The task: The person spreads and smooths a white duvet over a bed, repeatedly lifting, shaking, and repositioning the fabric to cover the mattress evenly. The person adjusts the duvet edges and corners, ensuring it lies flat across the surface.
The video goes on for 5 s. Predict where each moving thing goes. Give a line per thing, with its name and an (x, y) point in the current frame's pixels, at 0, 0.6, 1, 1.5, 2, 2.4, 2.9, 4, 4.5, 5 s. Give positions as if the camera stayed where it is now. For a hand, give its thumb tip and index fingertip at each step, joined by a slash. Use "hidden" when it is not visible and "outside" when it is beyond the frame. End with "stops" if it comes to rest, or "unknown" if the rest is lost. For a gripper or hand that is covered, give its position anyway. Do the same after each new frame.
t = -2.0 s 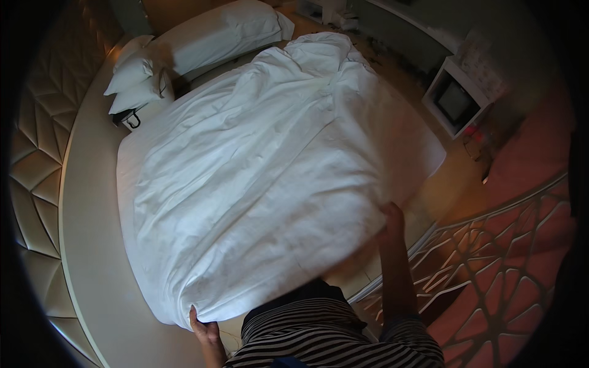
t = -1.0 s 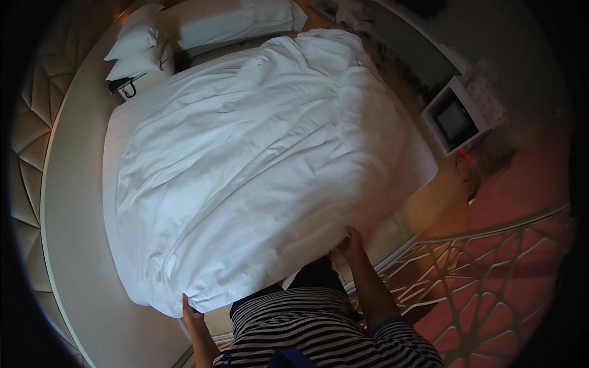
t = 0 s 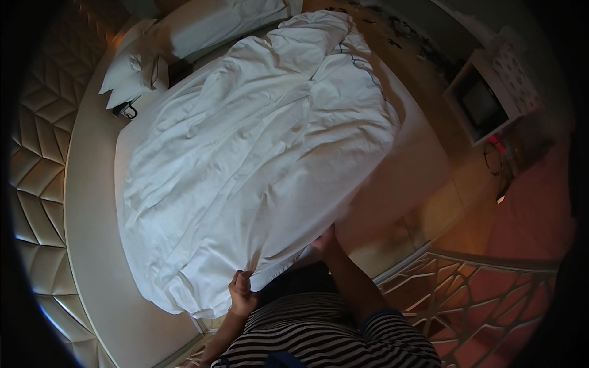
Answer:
white duvet cover with blue stripe: (260, 161) (248, 175) (255, 171) (254, 176) (244, 186) (251, 176) (266, 154) (303, 119) (284, 132) (307, 118)
left hand: (253, 290)/(251, 274) (215, 305)/(204, 302) (243, 306)/(243, 296) (227, 310)/(225, 299) (209, 301)/(205, 303) (247, 291)/(244, 288) (340, 238)/(336, 217) (268, 250)/(262, 249) (276, 248)/(270, 240) (240, 250)/(227, 248)
right hand: (322, 218)/(315, 213) (363, 219)/(359, 210) (341, 242)/(346, 242) (350, 209)/(348, 200) (403, 223)/(414, 202) (371, 243)/(381, 233) (351, 227)/(349, 222) (414, 170)/(415, 164) (362, 203)/(358, 199) (428, 140)/(428, 133)

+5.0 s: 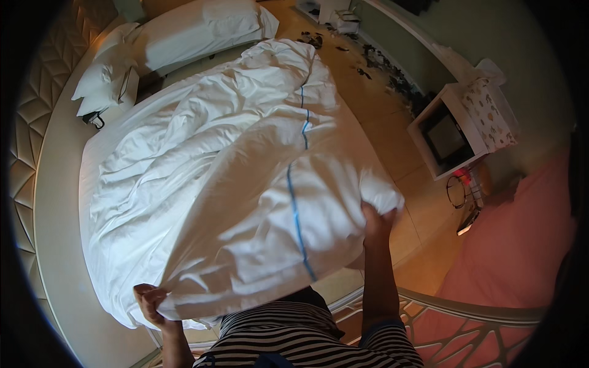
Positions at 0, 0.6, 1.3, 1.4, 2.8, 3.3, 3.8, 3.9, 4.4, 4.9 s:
white duvet cover with blue stripe: (235, 184) (223, 188) (242, 170) (242, 169) (212, 160) (198, 178) (134, 194) (139, 206) (144, 225) (139, 203)
cream quilted duvet insert: hidden hidden hidden hidden hidden hidden (142, 136) (142, 136) (142, 136) (180, 134)
left hand: (176, 297)/(165, 295) (237, 285)/(233, 272) (326, 244)/(316, 228) (326, 244)/(316, 230) (302, 251)/(274, 225) (307, 251)/(285, 219) (186, 306)/(167, 305) (189, 316)/(176, 317) (212, 267)/(206, 260) (231, 230)/(223, 232)
right hand: (366, 202)/(369, 193) (351, 251)/(351, 249) (314, 271)/(309, 265) (315, 273)/(311, 267) (303, 214)/(298, 221) (296, 139)/(290, 143) (133, 236)/(130, 229) (151, 256)/(144, 252) (254, 219)/(245, 211) (238, 207)/(234, 198)

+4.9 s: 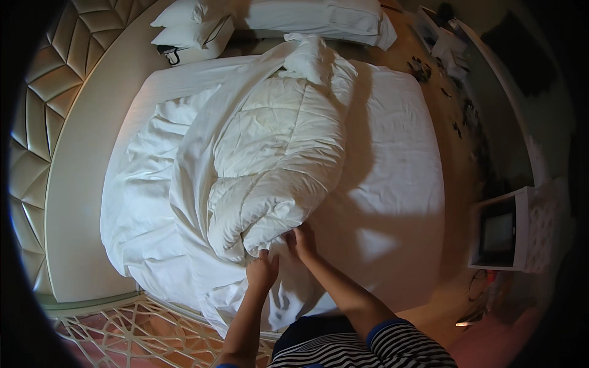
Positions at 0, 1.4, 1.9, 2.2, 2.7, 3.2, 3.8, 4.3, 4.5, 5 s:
white duvet cover with blue stripe: (184, 184) (192, 170) (193, 173) (198, 182) (199, 206) (201, 207) (230, 244) (248, 261) (238, 255) (292, 258)
cream quilted duvet insert: (276, 161) (282, 152) (281, 147) (288, 149) stops
left hand: (277, 258)/(266, 254) (284, 261)/(292, 254) (357, 268)/(359, 260) (359, 272)/(355, 266) (352, 286)/(349, 275) (348, 278)/(333, 274) (359, 269)/(352, 268) (380, 279)/(378, 276) (381, 288)/(380, 286) (378, 276)/(365, 274)
right hand: (292, 232)/(293, 221) (321, 168)/(316, 167) (258, 211)/(256, 208) (319, 226)/(322, 217) (366, 201)/(364, 205) (382, 259)/(381, 255) (420, 286)/(418, 283) (371, 239)/(360, 238) (353, 224)/(349, 222) (391, 230)/(392, 229)

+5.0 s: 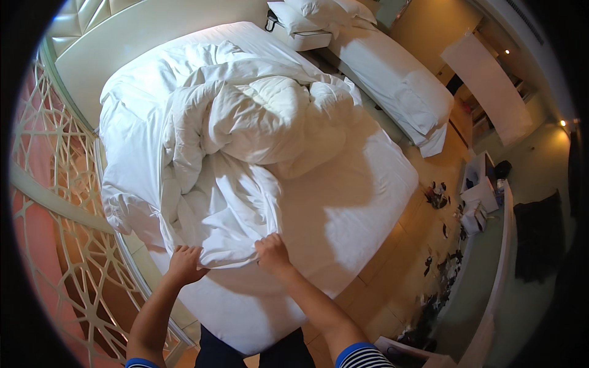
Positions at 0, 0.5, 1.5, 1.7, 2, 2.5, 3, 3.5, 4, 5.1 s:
white duvet cover with blue stripe: (170, 166) (174, 151) (175, 165) (183, 172) (195, 181) (212, 180) (210, 190) (225, 202) (240, 194) (316, 76)
left hand: (210, 268)/(203, 253) (272, 270)/(266, 272) (274, 280)/(263, 268) (304, 251)/(295, 238) (320, 240)/(316, 244) (324, 251)/(324, 250) (312, 257)/(308, 256) (340, 219)/(334, 220) (399, 246)/(400, 237) (403, 213)/(399, 204)
right hand: (260, 248)/(261, 248) (268, 235)/(267, 234) (307, 239)/(305, 238) (314, 238)/(312, 236) (321, 232)/(316, 233) (311, 203)/(304, 201) (372, 231)/(368, 229) (336, 197)/(333, 195) (408, 213)/(406, 209) (418, 181)/(415, 176)

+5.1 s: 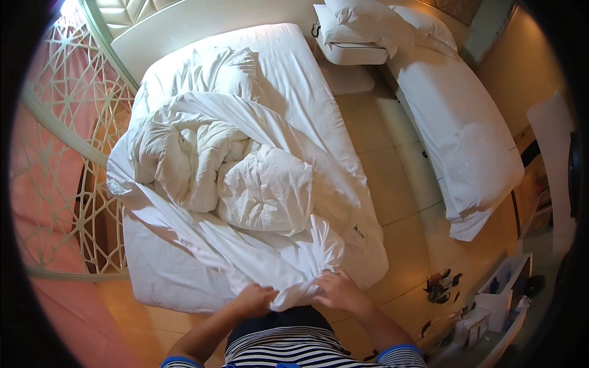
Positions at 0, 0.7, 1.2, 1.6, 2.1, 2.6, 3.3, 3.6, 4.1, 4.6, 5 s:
white duvet cover with blue stripe: (230, 120) (224, 112) (235, 114) (245, 116) (241, 148) (242, 154) (225, 157) (224, 169) (209, 188) (222, 194) (223, 197)
cream quilted duvet insert: (225, 175) (225, 175) (225, 175) (225, 175) (188, 176) (184, 171) (165, 159) (166, 168) (156, 167) (146, 166) (145, 168)
left hand: (269, 307)/(276, 296) (260, 305)/(261, 293) (210, 305)/(209, 300) (227, 283)/(220, 269) (260, 219)/(258, 220) (250, 234)/(250, 233) (240, 235)/(252, 229) (253, 236)/(260, 231) (262, 298)/(248, 266) (262, 269)/(269, 266) (268, 281)/(266, 263)
right hand: (316, 293)/(319, 284) (335, 194)/(333, 194) (300, 210)/(306, 196) (281, 189)/(285, 174) (266, 261)/(262, 246) (305, 209)/(315, 200) (268, 276)/(264, 265) (307, 260)/(312, 249) (319, 265)/(303, 259) (366, 260)/(358, 251) (342, 258)/(326, 248)

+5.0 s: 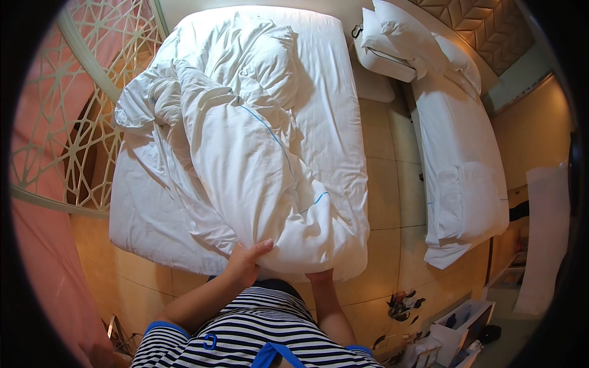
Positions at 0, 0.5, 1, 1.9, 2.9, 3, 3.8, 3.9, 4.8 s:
white duvet cover with blue stripe: (241, 152) (238, 153) (241, 155) (213, 182) (247, 204) (247, 205) (249, 202) (251, 197) (240, 192)
left hand: (268, 243)/(266, 226) (246, 228)/(251, 226) (259, 195)/(262, 187) (286, 299)/(295, 287) (271, 236)/(255, 236) (274, 233)/(256, 236) (304, 228)/(301, 212) (308, 249)/(306, 233) (207, 269)/(198, 265)
right hand: (334, 242)/(321, 229) (348, 246)/(344, 237) (343, 240)/(342, 233) (356, 285)/(346, 273) (440, 282)/(428, 269) (440, 283)/(428, 269) (432, 301)/(419, 286) (436, 296)/(421, 281) (372, 321)/(366, 308)

